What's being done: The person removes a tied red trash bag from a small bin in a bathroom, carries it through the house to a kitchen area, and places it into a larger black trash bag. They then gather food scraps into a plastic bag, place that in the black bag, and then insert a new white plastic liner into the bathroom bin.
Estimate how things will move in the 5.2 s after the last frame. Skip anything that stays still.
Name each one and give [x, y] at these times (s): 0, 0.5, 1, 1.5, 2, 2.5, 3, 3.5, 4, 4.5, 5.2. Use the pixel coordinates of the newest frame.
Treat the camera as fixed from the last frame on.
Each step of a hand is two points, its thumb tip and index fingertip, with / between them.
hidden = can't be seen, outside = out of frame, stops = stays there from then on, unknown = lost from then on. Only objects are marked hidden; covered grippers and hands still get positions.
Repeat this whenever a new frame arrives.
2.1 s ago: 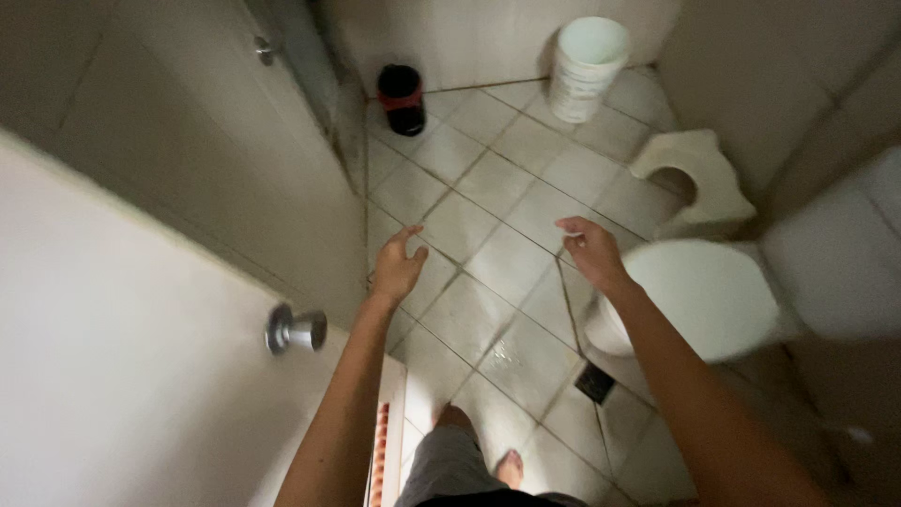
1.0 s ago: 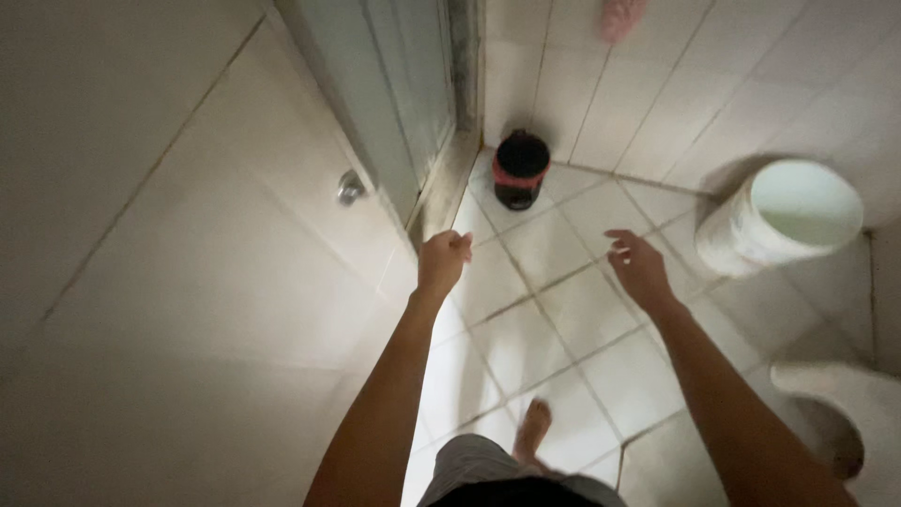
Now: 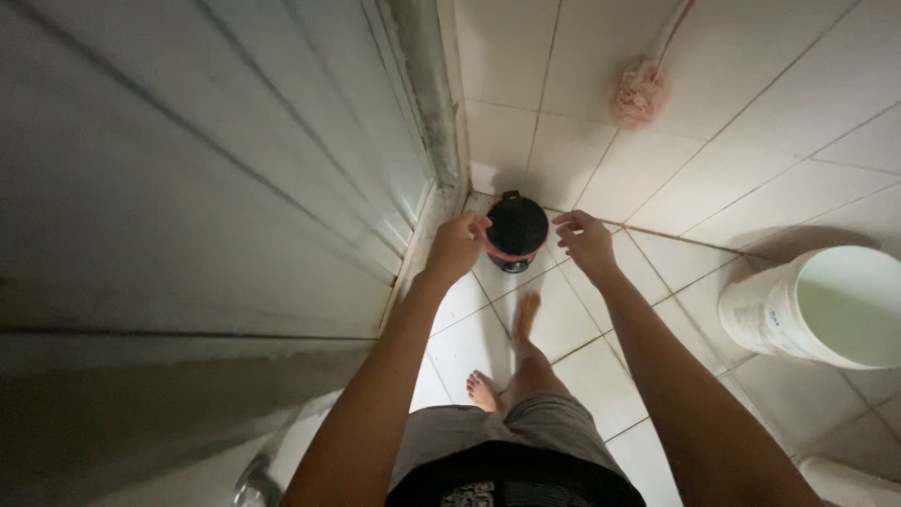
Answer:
red plastic trash bag: [514, 253] [514, 253] [514, 253] [514, 253] [514, 253] [514, 253] [522, 231] [526, 223] [545, 199] [622, 240] outside
left hand: [479, 234]/[485, 224] [470, 203]/[476, 194] [483, 215]/[489, 204] [496, 233]/[499, 228] [493, 241]/[494, 235] [481, 240]/[472, 241] [494, 239]/[491, 249] [521, 210]/[525, 219] [527, 204]/[526, 199] [588, 225]/[599, 205] outside
right hand: [563, 229]/[558, 223] [548, 198]/[544, 195] [543, 218]/[543, 216] [544, 237]/[546, 239] [548, 239]/[552, 231] [554, 262]/[559, 261] [560, 266]/[554, 270] [554, 257]/[555, 262] [588, 234]/[595, 221] [690, 249]/[682, 257] [726, 35]/[763, 23]

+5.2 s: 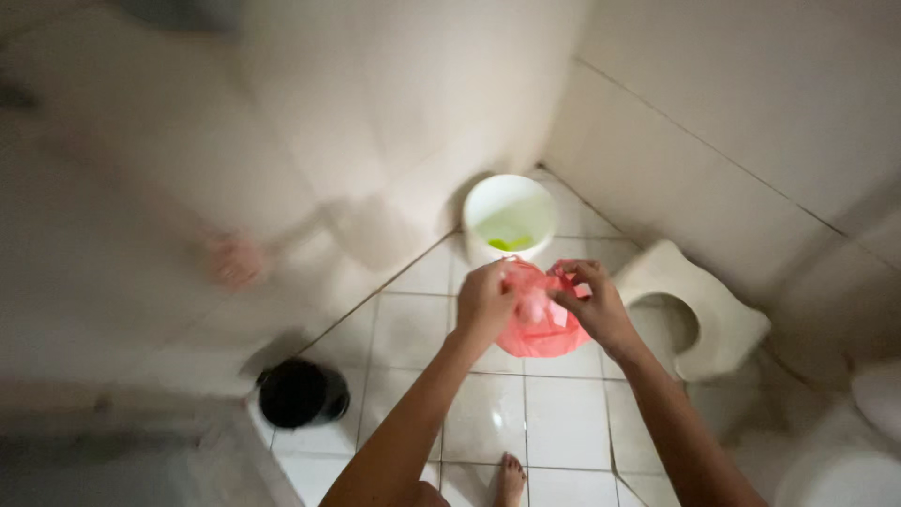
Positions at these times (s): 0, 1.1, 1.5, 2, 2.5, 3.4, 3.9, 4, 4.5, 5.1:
red plastic trash bag: [541, 313] outside outside outside outside outside outside outside outside outside
left hand: [513, 284]/[519, 270] outside outside outside outside outside outside outside outside outside
right hand: [550, 299]/[556, 273] outside outside outside outside outside outside outside outside outside

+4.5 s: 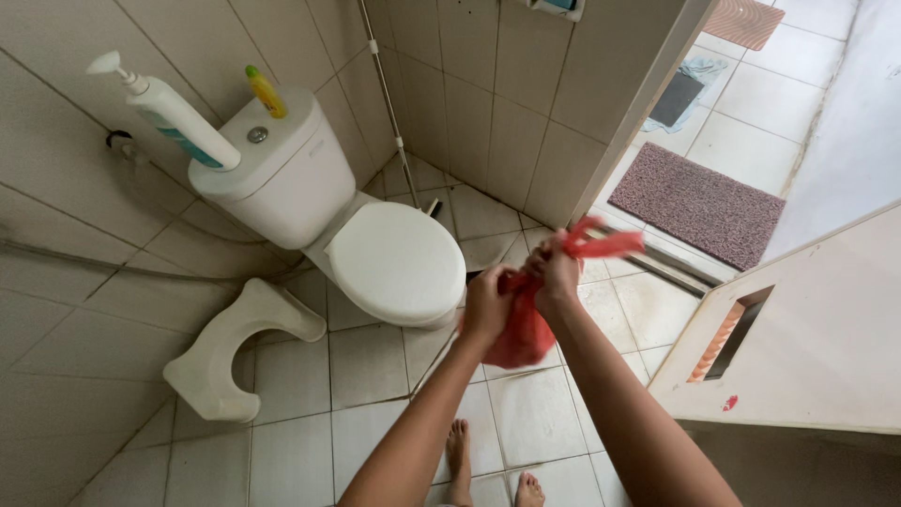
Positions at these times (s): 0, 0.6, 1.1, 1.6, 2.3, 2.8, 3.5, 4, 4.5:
red plastic trash bag: [527, 313] [479, 283] [529, 250] [553, 284] [622, 251] [697, 194] [739, 143] [765, 120] [841, 25]
left hand: [519, 281]/[520, 270] [519, 277]/[521, 276] [521, 256]/[520, 261] [555, 263]/[552, 252] [631, 220]/[638, 207] [700, 171]/[700, 151] [749, 114]/[740, 102] [805, 78]/[797, 72] outside
right hand: [557, 229]/[548, 246] [575, 277]/[564, 289] [547, 250]/[544, 245] [556, 236]/[563, 234] [635, 230]/[635, 216] [717, 171]/[717, 163] [767, 123]/[755, 108] [787, 107]/[799, 100] [862, 20]/[873, 6]

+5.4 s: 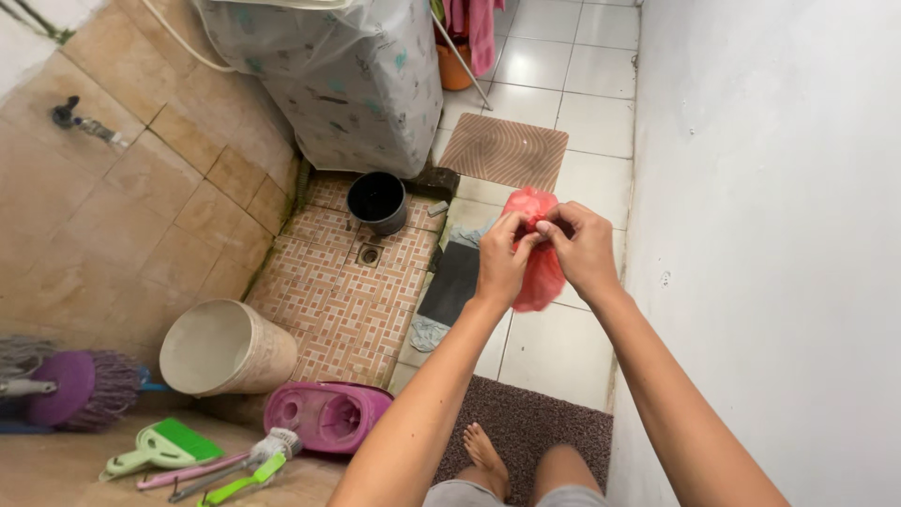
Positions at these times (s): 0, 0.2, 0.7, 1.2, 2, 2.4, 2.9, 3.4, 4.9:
red plastic trash bag: [532, 253] [510, 217] [523, 114] [570, 7] outside outside outside outside outside
left hand: [537, 232]/[532, 225] [546, 180]/[540, 168] [552, 110]/[547, 97] outside outside outside outside outside outside
right hand: [542, 223]/[545, 223] [544, 169]/[541, 172] [548, 76]/[546, 80] outside outside outside outside outside outside

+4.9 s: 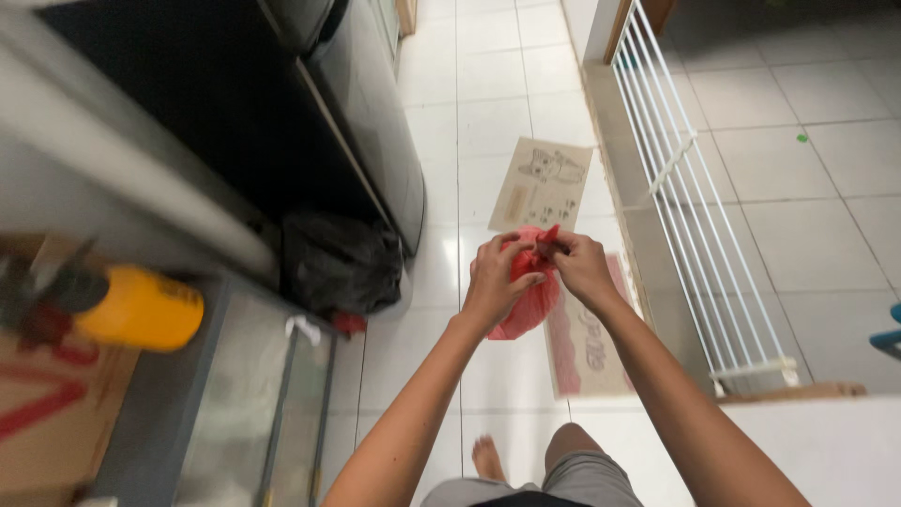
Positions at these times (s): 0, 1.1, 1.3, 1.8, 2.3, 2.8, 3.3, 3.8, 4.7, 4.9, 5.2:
red plastic trash bag: [521, 286] outside outside outside outside outside outside outside outside stops
left hand: [543, 283]/[532, 250] outside outside outside outside outside outside outside outside stops
right hand: [546, 249]/[535, 249] outside outside outside outside outside outside outside outside outside outside

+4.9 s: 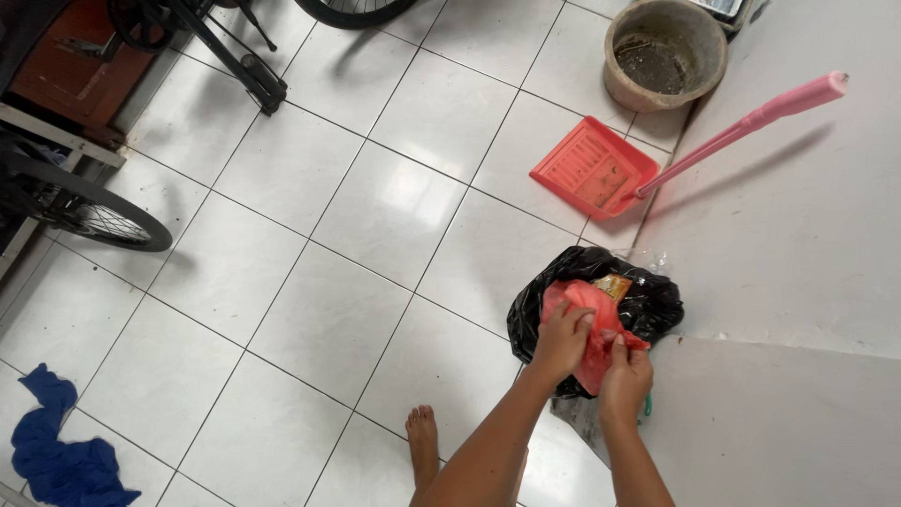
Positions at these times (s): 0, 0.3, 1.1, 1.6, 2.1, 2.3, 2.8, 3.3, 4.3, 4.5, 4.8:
red plastic trash bag: [586, 330] [584, 331] [585, 309] [579, 314] [573, 316] [579, 323] [570, 319] [516, 303] stops
large black trash bag: [600, 313] [600, 313] [592, 321] [593, 327] [595, 327] [597, 329] [589, 318] [592, 328] [556, 311] [540, 308] [539, 314]
left hand: [588, 317]/[591, 311] [576, 330]/[556, 306] [524, 333]/[514, 311] [525, 330]/[518, 326] [514, 317]/[509, 320] [522, 323]/[522, 326] [523, 325]/[519, 332] [532, 377]/[531, 386] [469, 305]/[477, 317] [473, 301]/[470, 310] [471, 336]/[473, 342]
right hand: [621, 336]/[607, 336] [635, 342]/[628, 339] [611, 333]/[597, 301] [592, 347]/[584, 315] [573, 358]/[580, 324] [561, 362]/[574, 317] [535, 336]/[535, 313] [674, 279]/[680, 270] [629, 316]/[627, 317] [612, 310]/[612, 304] [610, 295]/[608, 282]

